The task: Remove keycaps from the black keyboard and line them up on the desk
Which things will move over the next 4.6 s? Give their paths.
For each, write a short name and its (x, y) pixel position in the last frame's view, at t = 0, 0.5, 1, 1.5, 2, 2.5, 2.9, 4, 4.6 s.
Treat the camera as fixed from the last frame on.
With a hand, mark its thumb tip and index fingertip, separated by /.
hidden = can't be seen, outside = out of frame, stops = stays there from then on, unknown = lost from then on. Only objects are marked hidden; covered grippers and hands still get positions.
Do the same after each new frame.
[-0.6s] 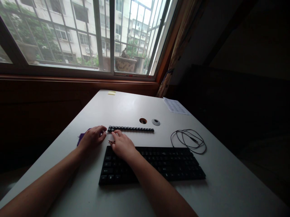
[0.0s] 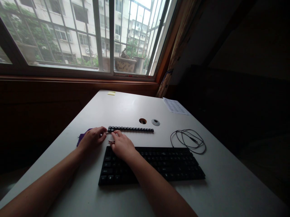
wire keycap puller: (111, 142) (111, 142) (111, 143) (122, 132) (121, 136) (119, 138) (121, 139) (120, 140) (127, 133)
left hand: (105, 133)/(107, 133) (105, 133)/(107, 132) (105, 133)/(107, 133) (105, 133)/(106, 134) (107, 138)/(108, 138) (107, 138)/(108, 139) (106, 138)/(107, 139) (107, 139)/(108, 139) (111, 145)/(114, 144)
right hand: (112, 142)/(111, 134) (112, 142)/(111, 134) (112, 142)/(111, 135) (118, 129)/(119, 134) (115, 133)/(113, 142) (113, 136)/(113, 141) (110, 137)/(116, 150) (113, 141)/(118, 145) (120, 132)/(126, 143)

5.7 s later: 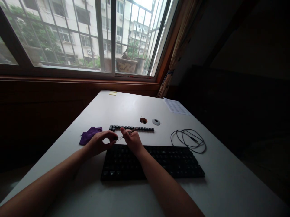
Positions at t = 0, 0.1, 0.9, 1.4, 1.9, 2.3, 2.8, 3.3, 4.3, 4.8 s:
wire keycap puller: (129, 133) (129, 133) (130, 131) (134, 130) (134, 129) (126, 132) (122, 136) (122, 136) (124, 132) (119, 139)
black keycap: (115, 141) (115, 141) (112, 137) (112, 132) (113, 131) (113, 133) (114, 135) (115, 135) (117, 133) (118, 133)
left hand: (114, 142)/(116, 138) (114, 141)/(116, 137) (113, 141)/(114, 135) (111, 135)/(110, 130) (111, 135)/(113, 131) (112, 137)/(112, 132) (113, 140)/(111, 135) (112, 138)/(112, 137) (105, 126)/(105, 126) (105, 126)/(105, 126)
right hand: (122, 129)/(127, 139) (122, 129)/(126, 140) (124, 128)/(127, 139) (131, 126)/(127, 132) (131, 126)/(126, 131) (121, 131)/(120, 131) (116, 137)/(115, 134) (117, 137)/(116, 135) (121, 134)/(119, 130) (122, 140)/(117, 134)

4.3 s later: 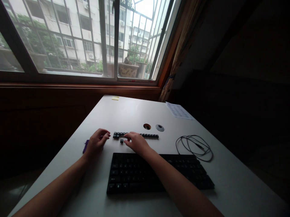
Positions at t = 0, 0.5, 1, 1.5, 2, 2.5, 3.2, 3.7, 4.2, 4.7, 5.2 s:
wire keycap puller: (128, 140) (124, 147) (124, 142) (123, 142) (122, 142) (123, 142) (123, 142) (122, 143) (131, 134) (137, 141) (137, 151)
left hand: (109, 134)/(109, 134) (109, 134)/(109, 134) (110, 134)/(110, 134) (110, 137)/(110, 136) (111, 138)/(111, 137) (111, 137)/(111, 137) (111, 137)/(111, 137) (111, 137)/(111, 137) (111, 137)/(110, 138) (114, 140)/(108, 146) (116, 151)/(113, 153)
right hand: (125, 141)/(123, 138) (126, 148)/(121, 141) (127, 143)/(122, 137) (126, 143)/(121, 137) (126, 143)/(121, 136) (126, 143)/(121, 136) (126, 143)/(121, 136) (125, 144)/(121, 136) (128, 137)/(128, 136) (137, 142)/(132, 145) (135, 150)/(135, 149)

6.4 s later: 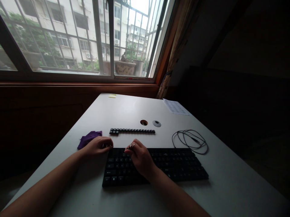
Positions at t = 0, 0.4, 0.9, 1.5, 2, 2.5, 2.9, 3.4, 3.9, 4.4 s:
wire keycap puller: (130, 147) (130, 146) (129, 144) (133, 141) (130, 143) (129, 145) (128, 146) (127, 149) stops
left hand: (112, 148)/(111, 149) (112, 148)/(112, 149) (113, 148)/(112, 150) (113, 148)/(111, 150) (114, 148)/(117, 146) (116, 152)/(121, 146) (117, 154)/(120, 150) (117, 150)/(119, 146) (117, 150)/(119, 145) (118, 148)/(121, 145)
right hand: (127, 150)/(127, 154) (126, 148)/(131, 153) (126, 147)/(130, 152) (131, 141)/(132, 148) (128, 145)/(129, 149) (125, 149)/(126, 150) (125, 149)/(125, 152) (124, 152)/(122, 154) (125, 152)/(122, 153) (124, 153)/(120, 150)

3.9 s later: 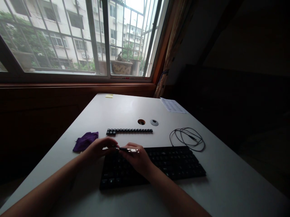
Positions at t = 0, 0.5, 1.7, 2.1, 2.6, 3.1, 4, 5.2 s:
wire keycap puller: (125, 149) (125, 150) (126, 148) (131, 146) (132, 146) (125, 154) (123, 151) (122, 132)
black keycap: (113, 148) (113, 147) (112, 142) (112, 142) (113, 145) (116, 150) (120, 147) (117, 136)
left hand: (114, 151)/(117, 145) (115, 149)/(118, 145) (111, 142)/(114, 135) (111, 143)/(114, 132) (112, 145)/(112, 137) (111, 150)/(113, 138) (109, 142)/(111, 143) (100, 129)/(102, 130)
right hand: (122, 153)/(119, 154) (121, 153)/(117, 150) (123, 150)/(124, 154) (129, 148)/(129, 149) (130, 148)/(132, 146) (123, 155)/(119, 150) (124, 152)/(121, 146) (121, 135)/(120, 132)

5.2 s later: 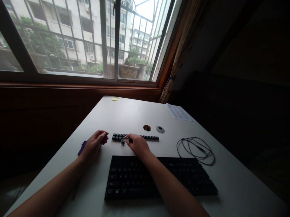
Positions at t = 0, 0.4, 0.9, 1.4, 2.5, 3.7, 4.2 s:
wire keycap puller: (127, 138) (126, 146) stops
right hand: (127, 142)/(126, 138) (128, 148)/(123, 141) (128, 149)/(123, 140) (128, 150)/(123, 141) (128, 149)/(124, 138) stops

